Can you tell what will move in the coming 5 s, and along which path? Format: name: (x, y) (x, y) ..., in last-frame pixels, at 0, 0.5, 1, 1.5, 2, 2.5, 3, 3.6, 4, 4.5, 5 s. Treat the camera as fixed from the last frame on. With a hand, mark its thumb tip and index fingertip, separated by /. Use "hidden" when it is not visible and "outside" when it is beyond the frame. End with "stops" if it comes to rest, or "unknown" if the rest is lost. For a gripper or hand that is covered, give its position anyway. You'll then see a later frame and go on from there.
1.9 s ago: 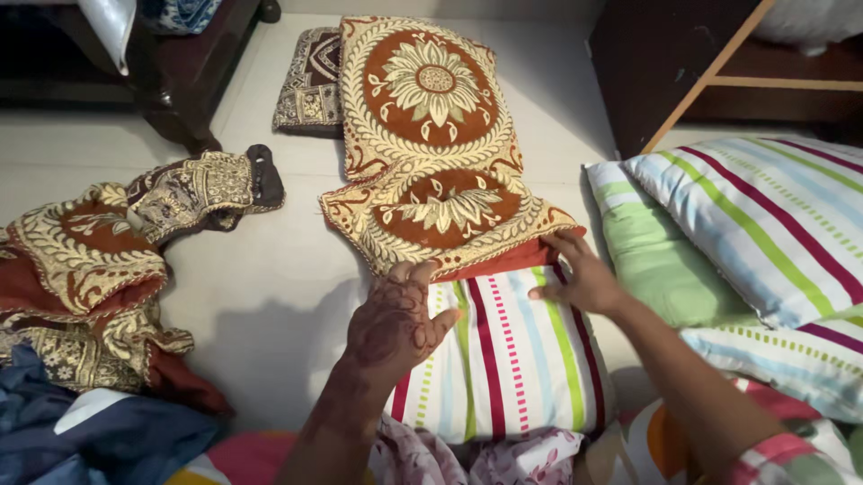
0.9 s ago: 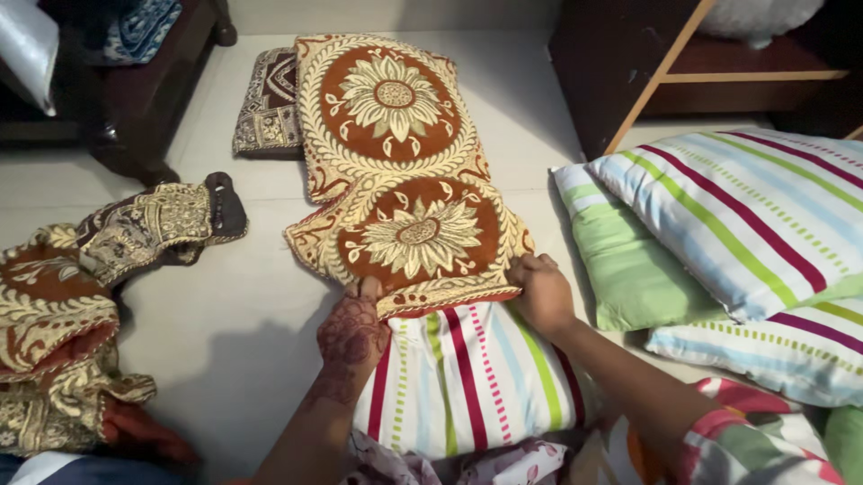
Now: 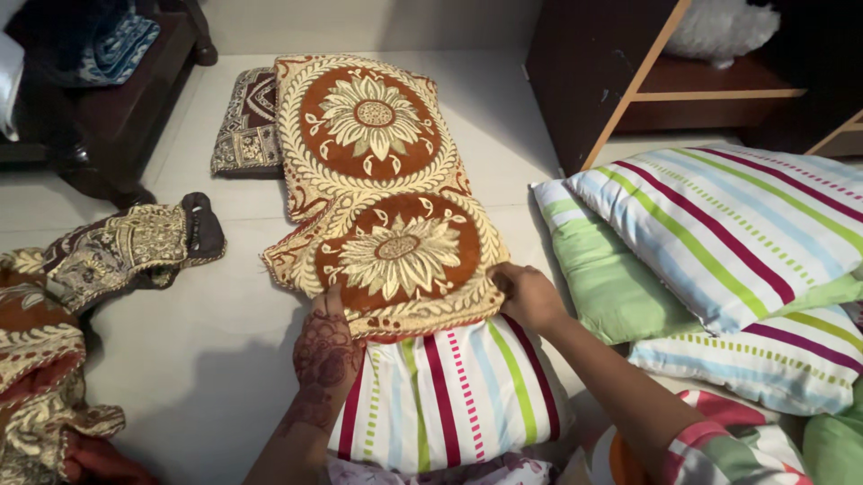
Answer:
white striped cushion: (441, 377) (439, 381) (440, 386) (441, 385) (440, 386) (424, 319) (400, 264) (390, 267) (404, 260) (399, 258) (400, 252)
rust and gold sunflower cushion cover: (395, 253) (397, 267) (396, 274) (401, 280) (404, 273) (410, 194) (425, 371) (419, 378) (420, 365) (419, 362) (406, 359)
left hand: (363, 341)/(334, 282) (354, 324)/(349, 307) (345, 328)/(337, 291) (346, 332)/(348, 324) (333, 317)/(335, 304) (313, 265)/(338, 224) (312, 334)/(321, 338) (390, 369)/(374, 331) (371, 304)/(363, 286) (406, 342)/(383, 281) (365, 289)/(360, 278)
right hand: (494, 303)/(490, 271) (490, 309)/(495, 297) (490, 303)/(494, 273) (493, 302)/(498, 284) (502, 272)/(520, 271) (521, 208)/(524, 180) (524, 282)/(504, 273) (455, 309)/(458, 294) (447, 311)/(454, 300) (466, 304)/(475, 291) (488, 352)/(476, 295)

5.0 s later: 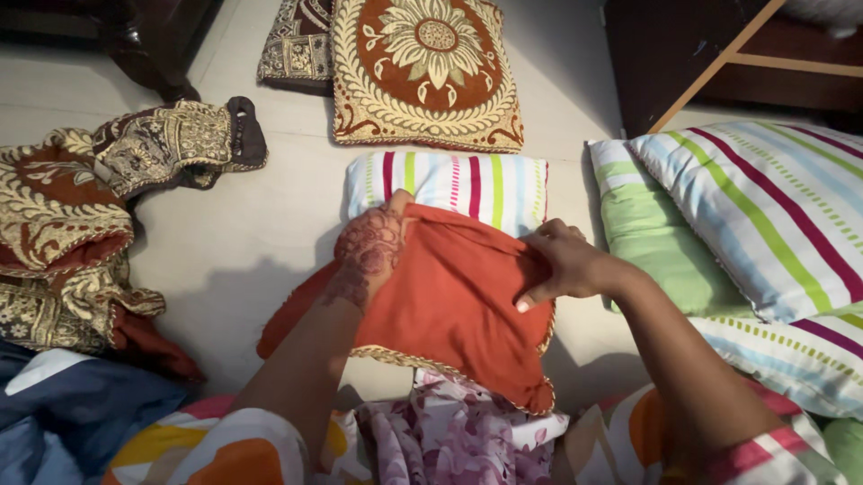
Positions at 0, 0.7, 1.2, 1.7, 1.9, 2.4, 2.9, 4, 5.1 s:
white striped cushion: (449, 189) (436, 180) (435, 180) (440, 178) (434, 177) (435, 179) (435, 186) (425, 176) (426, 183)
rust and gold sunflower cushion cover: (438, 296) (407, 284) (407, 284) (408, 279) (402, 278) (396, 279) (391, 286) (415, 280) (454, 282)
left hand: (408, 221)/(404, 210) (476, 295)/(468, 240) (477, 289)/(457, 219) (472, 274)/(456, 217) (466, 272)/(451, 218) (458, 268)/(443, 223) (457, 257)/(445, 226) (430, 300)/(416, 191) (398, 292)/(374, 204)
right hand: (521, 304)/(519, 247) (517, 247)/(535, 227) (519, 271)/(526, 260) (521, 237)/(512, 244) (514, 253)/(510, 233) (497, 277)/(500, 260) (491, 280)/(483, 256) (508, 269)/(492, 230) (535, 243)/(533, 248)

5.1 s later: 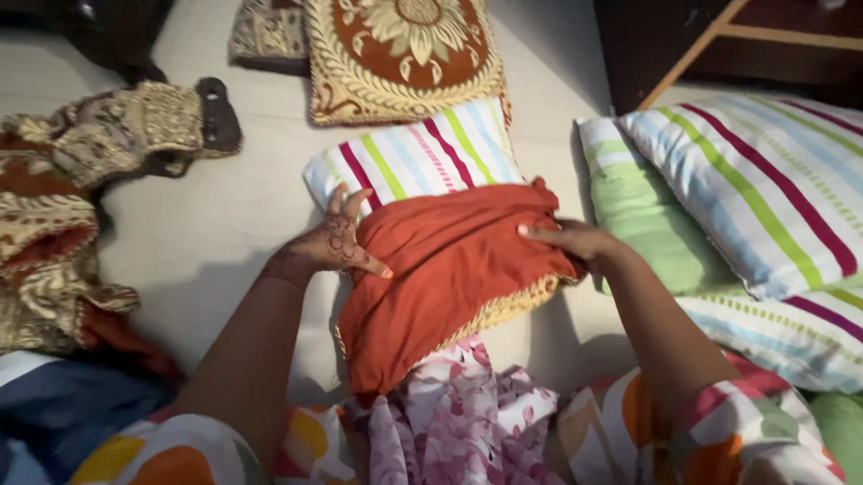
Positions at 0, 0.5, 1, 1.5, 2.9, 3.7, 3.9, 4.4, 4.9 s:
white striped cushion: (415, 164) (421, 145) (457, 268) (448, 290) (473, 292) (464, 270) (460, 274) (444, 267) (450, 262)
rust and gold sunflower cushion cover: (445, 267) (434, 254) (447, 154) (450, 165) (449, 179) (435, 187) (438, 190) (450, 170) (451, 166)
left hand: (386, 278)/(362, 186) (352, 175)/(364, 180) (294, 152)/(332, 173) (431, 251)/(410, 201) (456, 350)/(450, 230) (447, 279)/(430, 254) (455, 285)/(435, 249) (414, 237)/(421, 222) (385, 213)/(366, 192)
right hand: (529, 226)/(526, 232) (530, 245)/(520, 214) (590, 166)/(577, 151) (466, 308)/(465, 254) (501, 239)/(493, 216) (470, 283)/(483, 221) (477, 271)/(488, 234) (490, 266)/(494, 220) (486, 283)/(481, 220)

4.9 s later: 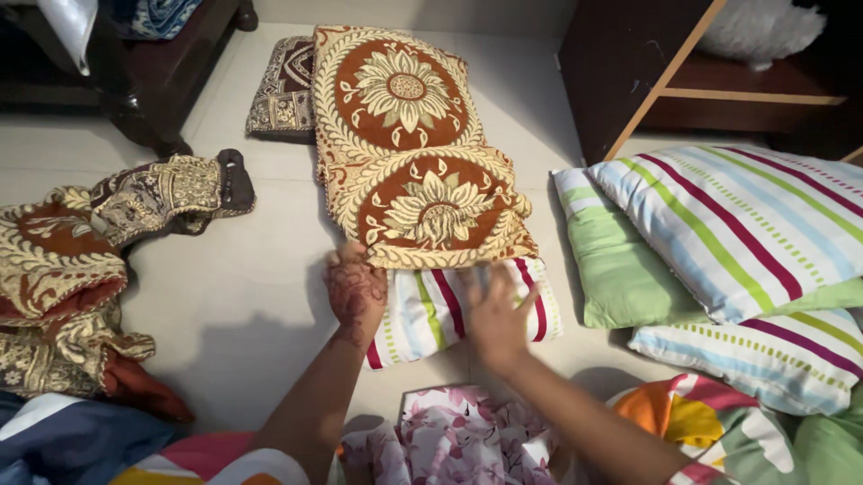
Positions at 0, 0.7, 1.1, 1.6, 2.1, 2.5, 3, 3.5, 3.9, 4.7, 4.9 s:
white striped cushion: (442, 303) (467, 286) (468, 290) (470, 294) (494, 289) (529, 298) (511, 293) (521, 303) (535, 299) (467, 246) (455, 253)
rust and gold sunflower cushion cover: (437, 216) (431, 211) (432, 213) (434, 216) (444, 216) (449, 222) (433, 227) (429, 227) (437, 229) (439, 104) (448, 184)
left hand: (379, 262)/(361, 244) (384, 260)/(387, 233) (376, 255)/(382, 228) (376, 252)/(383, 226) (426, 260)/(440, 232) (475, 298)/(494, 295) (456, 289)/(479, 258) (441, 282)/(451, 256) (453, 313)/(466, 286) (325, 237)/(338, 244) (358, 247)/(379, 252)
right hand: (478, 321)/(467, 262) (431, 312)/(432, 270) (431, 313)/(434, 271) (434, 311)/(437, 269) (450, 302)/(458, 266) (466, 303)/(466, 302) (463, 282)/(481, 275) (446, 298)/(465, 284) (462, 273)/(475, 240) (524, 219)/(489, 211) (492, 281)/(465, 292)

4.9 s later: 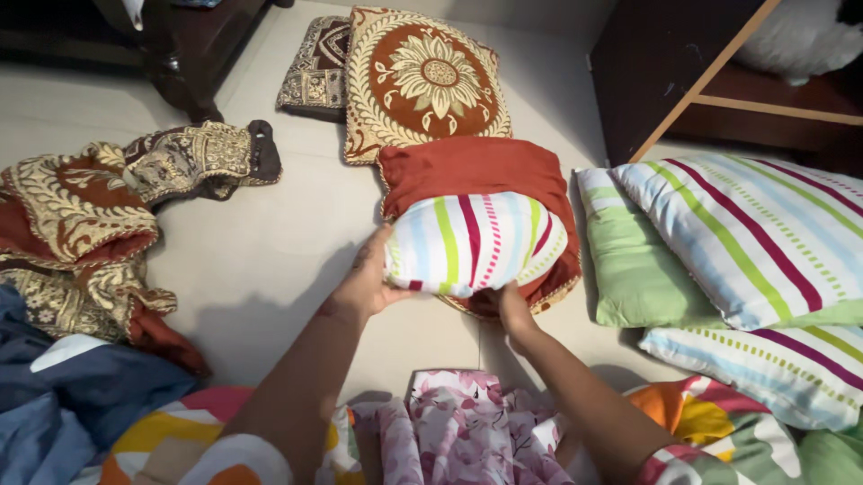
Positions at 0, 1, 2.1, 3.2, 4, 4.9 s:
white striped cushion: (475, 242) (513, 271) (507, 252) (487, 253) (465, 249) (456, 233)
rust and gold sunflower cushion cover: (475, 172) (480, 192) (477, 195) (452, 204) (436, 197) (430, 182)
left hand: (382, 226)/(400, 234) (459, 286)/(461, 260) (448, 289)/(468, 255) (477, 302)/(455, 311) (448, 295)/(440, 297) (490, 301)/(473, 299)
right hand: (509, 274)/(479, 283) (450, 383)/(446, 349) (492, 302)/(488, 258) (477, 286)/(463, 260) (455, 317)/(432, 271) (480, 253)/(481, 256)

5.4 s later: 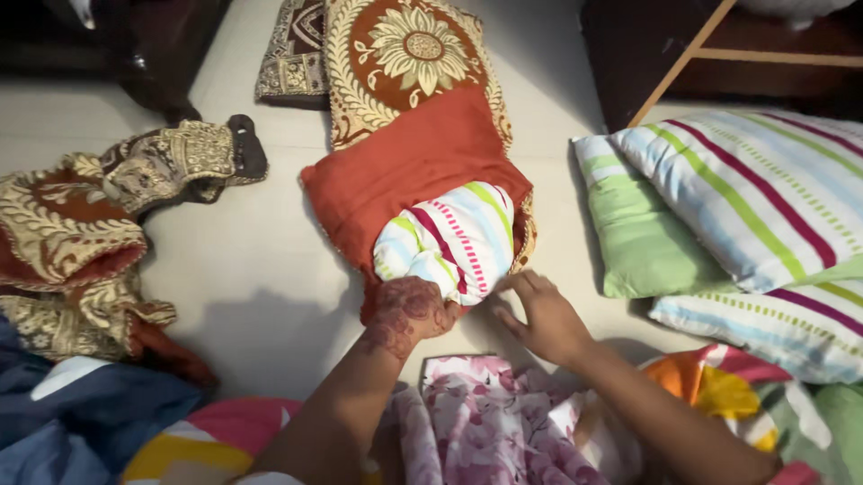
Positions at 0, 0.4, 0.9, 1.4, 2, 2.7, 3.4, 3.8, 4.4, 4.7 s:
white striped cushion: (448, 242) (458, 246) (432, 265) (430, 264) (445, 226) (428, 257) (428, 266) (424, 274) (434, 263) (442, 272)
rust and gold sunflower cushion cover: (411, 175) (408, 189) (338, 280) (335, 284) (370, 225) (379, 229) (394, 229) (430, 218) (453, 200) (455, 210)
left hand: (461, 307)/(435, 306) (478, 345)/(469, 327) (520, 362)/(536, 310) (513, 331)/(496, 320) (479, 277)/(484, 266) (477, 288)/(482, 233) (442, 313)/(479, 276) (439, 309)/(490, 290) (409, 275)/(360, 262) (400, 278)/(382, 269)
right hand: (501, 317)/(500, 291) (516, 322)/(503, 288) (502, 313)/(493, 267) (519, 328)/(492, 278) (495, 280)/(505, 258) (486, 327)/(482, 315) (517, 303)/(513, 277) (503, 365)/(499, 351) (505, 266)/(514, 279) (532, 278)/(537, 263)

